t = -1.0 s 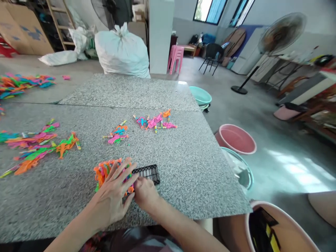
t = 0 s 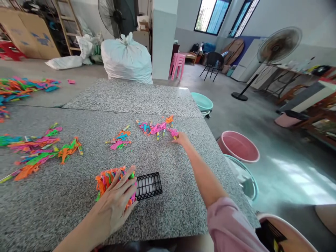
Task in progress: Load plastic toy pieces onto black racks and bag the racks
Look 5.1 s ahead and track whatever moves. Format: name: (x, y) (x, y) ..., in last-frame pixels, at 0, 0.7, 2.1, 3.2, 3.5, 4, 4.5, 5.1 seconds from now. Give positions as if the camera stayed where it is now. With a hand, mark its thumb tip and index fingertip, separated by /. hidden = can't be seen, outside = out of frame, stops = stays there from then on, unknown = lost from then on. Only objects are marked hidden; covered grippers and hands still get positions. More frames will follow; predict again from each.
pink toy piece: (174, 133) (159, 166) (136, 172) (133, 174) (133, 174) hidden hidden hidden
pink toy piece: (155, 129) (155, 129) (155, 129) (158, 158) (148, 188) (135, 191) (133, 196) (133, 196)
pink toy piece: (162, 125) (162, 125) (162, 125) (162, 125) (162, 125) (162, 125) (156, 130) (141, 175)
right hand: (172, 141)/(174, 137) (155, 175)/(156, 175) (135, 177)/(133, 172) (151, 172)/(153, 169) (140, 197)/(140, 197) (140, 197)/(138, 194) (160, 134)/(162, 130) (139, 175)/(136, 175)

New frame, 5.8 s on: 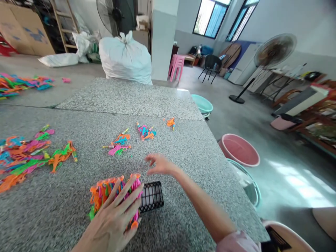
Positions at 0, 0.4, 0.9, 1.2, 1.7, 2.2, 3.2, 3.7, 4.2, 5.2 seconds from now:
orange toy piece: (171, 122) (167, 124) (162, 196) (147, 208) (141, 211) (141, 211) (141, 211) hidden hidden hidden
orange and blue toy piece: (149, 134) (149, 134) (149, 134) (149, 134) (149, 134) (160, 142) (145, 181) hidden hidden hidden
pink and blue toy piece: (143, 130) (143, 130) (143, 130) (143, 130) (143, 130) (143, 130) (143, 130) (149, 139) (166, 191) (146, 191)
left hand: (140, 210)/(145, 199) (136, 211)/(143, 199) (135, 210)/(146, 195) (136, 210)/(148, 190) (145, 212)/(146, 199) (144, 212)/(147, 199) (140, 211)/(149, 197) (139, 213)/(148, 196) (143, 209)/(146, 197) (150, 208)/(147, 196)
right hand: (147, 168)/(144, 159) (172, 125)/(171, 124) (148, 209)/(148, 204) (144, 207)/(141, 206) (157, 142)/(152, 136) (160, 151)/(156, 149) (146, 164)/(138, 160) (149, 132)/(148, 136) (152, 206)/(153, 205) (150, 153)/(145, 154)

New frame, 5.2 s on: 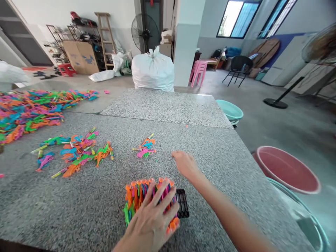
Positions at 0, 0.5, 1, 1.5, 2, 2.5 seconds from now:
orange and blue toy piece: (149, 143) (170, 146) (176, 185) (171, 195) hidden hidden
pink and green toy piece: (145, 152) (145, 152) (145, 152) (145, 152) (145, 154) (159, 158)
left hand: (179, 221)/(175, 207) (178, 222)/(177, 208) (173, 217)/(178, 205) (177, 219)/(179, 207) (179, 223)/(177, 209) (176, 219)/(178, 206)
right hand: (175, 162)/(170, 162) (170, 156)/(167, 154) (169, 191)/(168, 186) (171, 191)/(166, 185) (146, 154)/(145, 152) (161, 154)/(157, 153)

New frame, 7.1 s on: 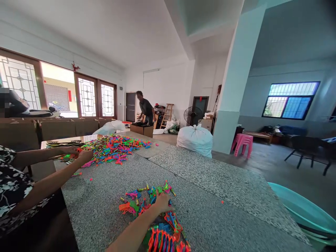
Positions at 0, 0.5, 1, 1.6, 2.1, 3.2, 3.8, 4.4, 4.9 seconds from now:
pink and green toy piece: (167, 188) (167, 188) (180, 207) outside outside outside outside outside hidden
orange and green toy piece: hidden hidden hidden hidden hidden (187, 237) (187, 237) (187, 237) outside
left hand: (172, 209)/(171, 202) (172, 198)/(172, 191) unknown

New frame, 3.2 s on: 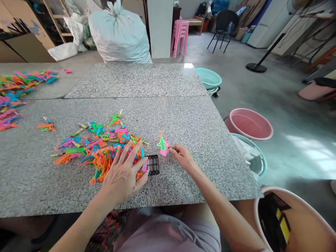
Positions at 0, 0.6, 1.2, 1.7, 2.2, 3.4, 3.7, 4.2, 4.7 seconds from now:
pink and green toy piece: (163, 145) (150, 154) (148, 155) hidden hidden hidden hidden hidden hidden
orange and green toy piece: (135, 140) (135, 140) (135, 140) (148, 140) (159, 172) (146, 168) stops
green and orange toy piece: (115, 120) (115, 120) (115, 120) (115, 120) (115, 120) (115, 120) (115, 120) (115, 118) (144, 131)
left hand: (144, 169)/(148, 161) (144, 169)/(150, 153) (146, 169)/(152, 159) (146, 170)/(151, 160) (144, 170)/(151, 159) (150, 175)/(152, 166) (123, 133)/(122, 121) (119, 119)/(118, 116) (138, 120)/(148, 113)
right hand: (169, 150)/(171, 153) (148, 156)/(145, 155) (147, 156)/(143, 154) (158, 144)/(156, 143) (155, 173)/(152, 170) (153, 173)/(149, 171) (181, 142)/(182, 138) (181, 142)/(181, 138) (154, 136)/(153, 126)

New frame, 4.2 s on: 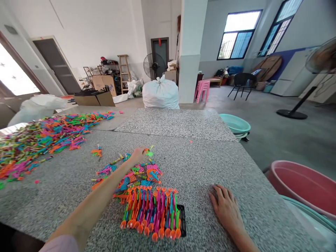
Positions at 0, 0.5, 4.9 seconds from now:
green and orange toy piece: (148, 152) (185, 180) (231, 231)
left hand: (152, 153)/(150, 150) (182, 167)/(189, 161) unknown
right hand: (212, 194)/(212, 188) (196, 187)/(192, 174) (237, 251)/outside

